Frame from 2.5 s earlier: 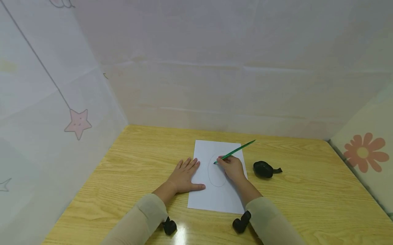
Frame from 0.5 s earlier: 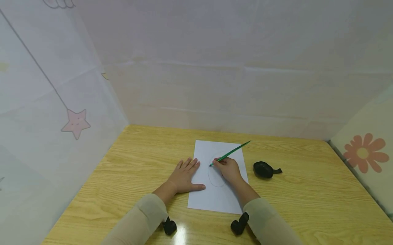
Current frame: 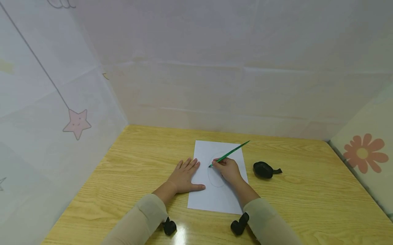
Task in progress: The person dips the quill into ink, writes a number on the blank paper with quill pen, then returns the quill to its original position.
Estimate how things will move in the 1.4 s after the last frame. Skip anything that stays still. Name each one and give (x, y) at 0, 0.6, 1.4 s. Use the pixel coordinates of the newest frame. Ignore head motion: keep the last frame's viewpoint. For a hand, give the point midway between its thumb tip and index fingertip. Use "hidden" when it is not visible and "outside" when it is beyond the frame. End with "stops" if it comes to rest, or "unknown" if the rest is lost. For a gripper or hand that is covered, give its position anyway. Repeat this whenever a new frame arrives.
green feather quill pen: (229, 154) (233, 155) (251, 156)
right hand: (217, 163) (219, 161) (232, 161)

